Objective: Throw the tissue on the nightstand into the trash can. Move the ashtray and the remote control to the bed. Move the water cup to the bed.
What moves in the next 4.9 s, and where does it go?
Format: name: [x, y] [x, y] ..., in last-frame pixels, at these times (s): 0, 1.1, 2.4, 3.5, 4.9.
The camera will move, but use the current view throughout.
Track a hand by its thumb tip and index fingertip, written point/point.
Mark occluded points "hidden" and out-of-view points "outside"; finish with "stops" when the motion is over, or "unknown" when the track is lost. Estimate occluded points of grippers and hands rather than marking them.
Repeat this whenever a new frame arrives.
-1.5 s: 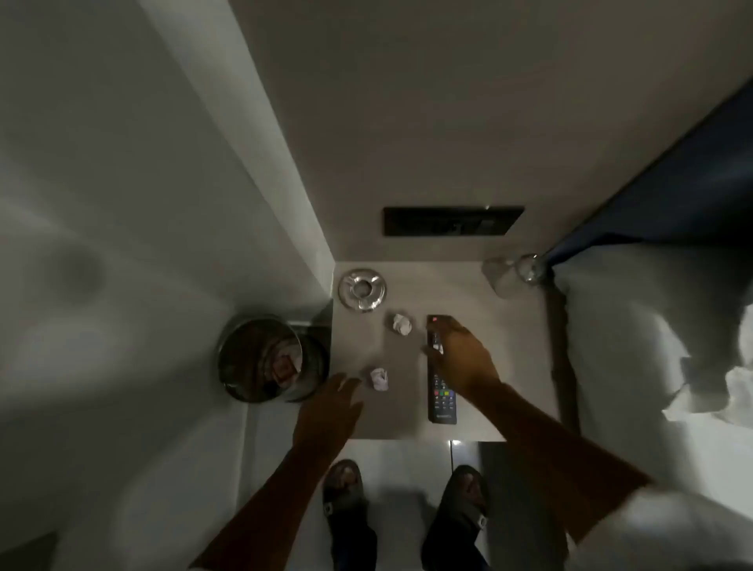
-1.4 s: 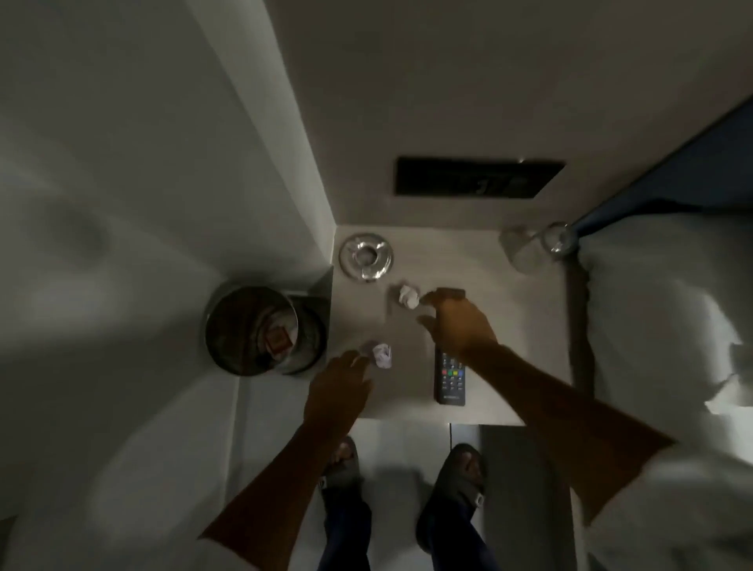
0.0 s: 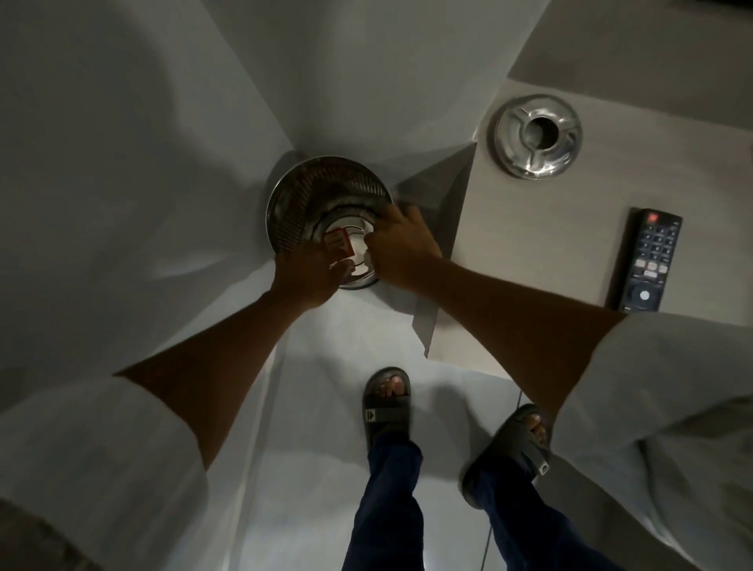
round metal ashtray: [537, 137] [552, 133] outside hidden outside
black remote control: [646, 277] [653, 276] outside hidden outside
left hand: [353, 254]/[342, 254] [583, 159]/[556, 98] outside outside outside
right hand: [371, 258]/[370, 242] [624, 308]/[667, 287] outside outside outside

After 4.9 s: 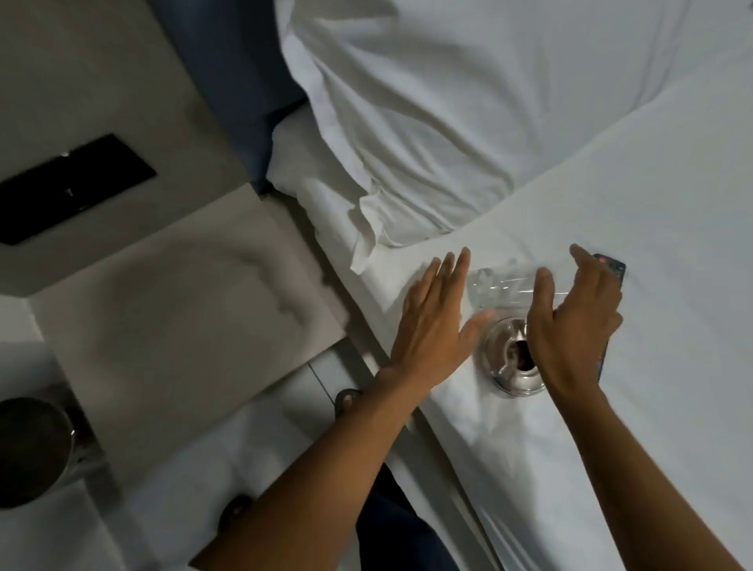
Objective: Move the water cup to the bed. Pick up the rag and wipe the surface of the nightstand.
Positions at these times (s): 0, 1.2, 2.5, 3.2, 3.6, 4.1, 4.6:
folded blue rag: hidden outside [228, 374] [246, 333] [195, 346] [270, 304] [185, 254]
left hand: [492, 308]/[460, 249] outside [209, 412]/[214, 374] [156, 394]/[135, 370] stops
right hand: [548, 272]/[574, 249] outside [253, 372]/[236, 355] [228, 353]/[237, 317] [174, 370]/[182, 331] [254, 319]/[268, 286] [166, 270]/[182, 237]

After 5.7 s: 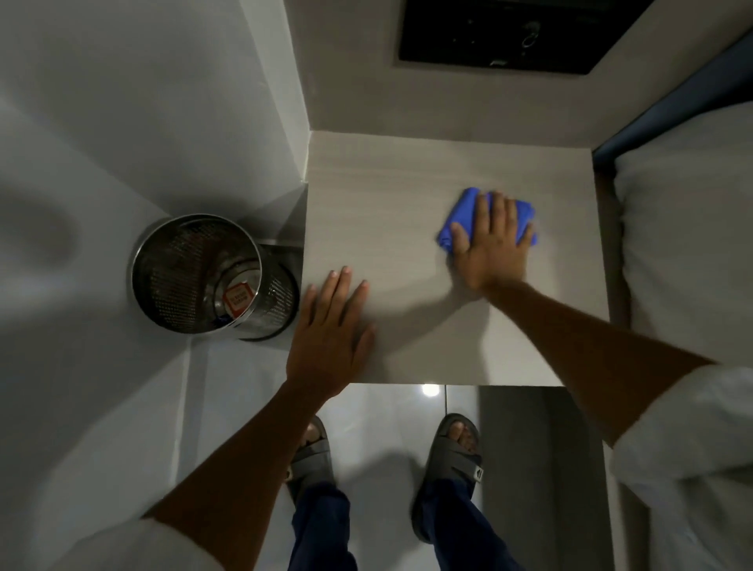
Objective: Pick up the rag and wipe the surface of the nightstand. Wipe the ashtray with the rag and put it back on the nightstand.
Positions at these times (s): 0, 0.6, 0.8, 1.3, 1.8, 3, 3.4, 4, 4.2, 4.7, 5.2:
round metal ashtray: hidden hidden hidden outside outside outside [626, 423] [429, 348] [398, 281] [356, 170] [364, 170]
folded blue rag: [486, 220] [472, 349] [473, 358] [518, 408] outside outside outside [502, 398] [501, 348] [513, 357] [619, 391]
left hand: [371, 326]/[358, 286] [361, 345]/[348, 300] [411, 375]/[413, 322] [506, 396]/[489, 371] outside outside [646, 440]/[614, 397] [402, 353]/[399, 322] [378, 276]/[387, 257] [356, 218]/[336, 160] [532, 301]/[517, 277]
right hand: [457, 228]/[484, 200] [438, 356]/[471, 321] [496, 360]/[543, 344] [524, 432]/[525, 420] outside outside outside [515, 443]/[491, 374] [511, 344]/[515, 319] [534, 353]/[540, 339] [653, 395]/[642, 370]

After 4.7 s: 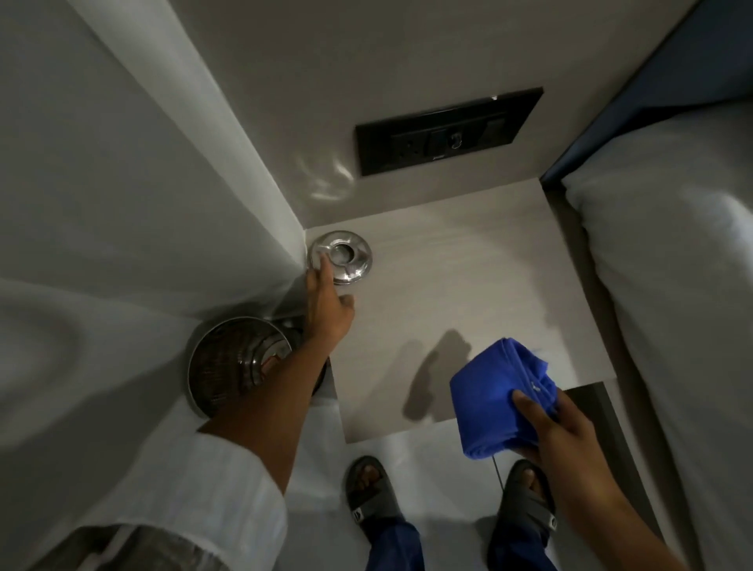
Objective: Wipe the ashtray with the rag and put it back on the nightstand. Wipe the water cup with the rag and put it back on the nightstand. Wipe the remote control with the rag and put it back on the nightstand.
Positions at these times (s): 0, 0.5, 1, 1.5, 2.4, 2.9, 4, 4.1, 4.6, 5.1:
clear drinking glass: outside outside outside outside [597, 369] [513, 246] [523, 198] stops
folded blue rag: [501, 397] [586, 408] outside outside outside [679, 375] outside outside outside outside
left hand: [351, 297]/[324, 254] [505, 347]/[491, 325] outside outside [708, 387]/[637, 345] [552, 274]/[507, 236] outside outside outside outside
right hand: [516, 391]/[519, 376] [611, 408]/[601, 386] outside outside outside [686, 362]/[695, 330] outside outside outside outside

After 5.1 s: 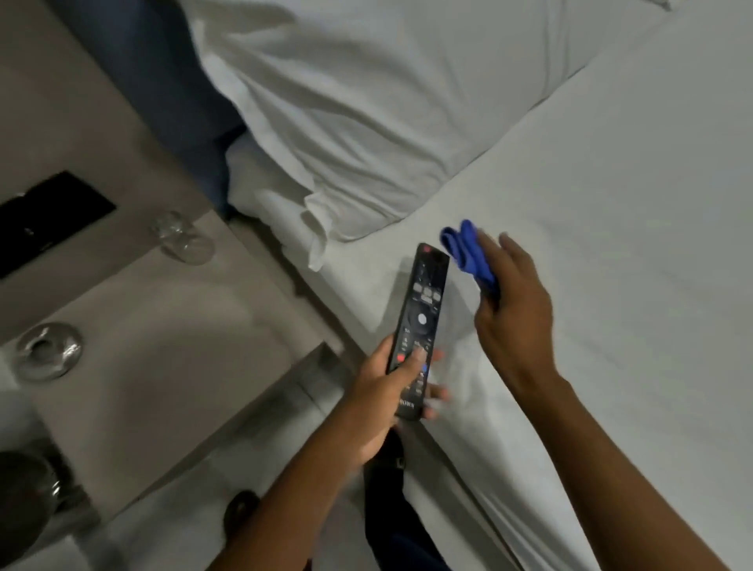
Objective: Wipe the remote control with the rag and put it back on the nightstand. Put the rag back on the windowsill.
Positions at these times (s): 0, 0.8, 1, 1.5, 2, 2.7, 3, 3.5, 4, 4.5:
black remote control: [420, 330] [127, 377] [76, 429] [90, 461] [127, 424] [185, 372] [176, 374] [172, 379] stops
folded blue rag: [469, 254] [106, 462] [132, 490] [31, 424] [167, 474] [272, 400] [261, 403] outside hidden outside
left hand: [426, 350]/[430, 331] [94, 404]/[142, 377] [71, 435]/[92, 425] [53, 484]/[66, 441] [129, 427]/[107, 421] [196, 372]/[157, 377] [184, 370]/[161, 380] outside unknown
right hand: [489, 293]/[483, 232] [162, 495]/[103, 457] [173, 490]/[98, 476] [72, 440]/[34, 404] [180, 467]/[154, 449] [288, 393]/[258, 371] [281, 393]/[249, 373] outside unknown

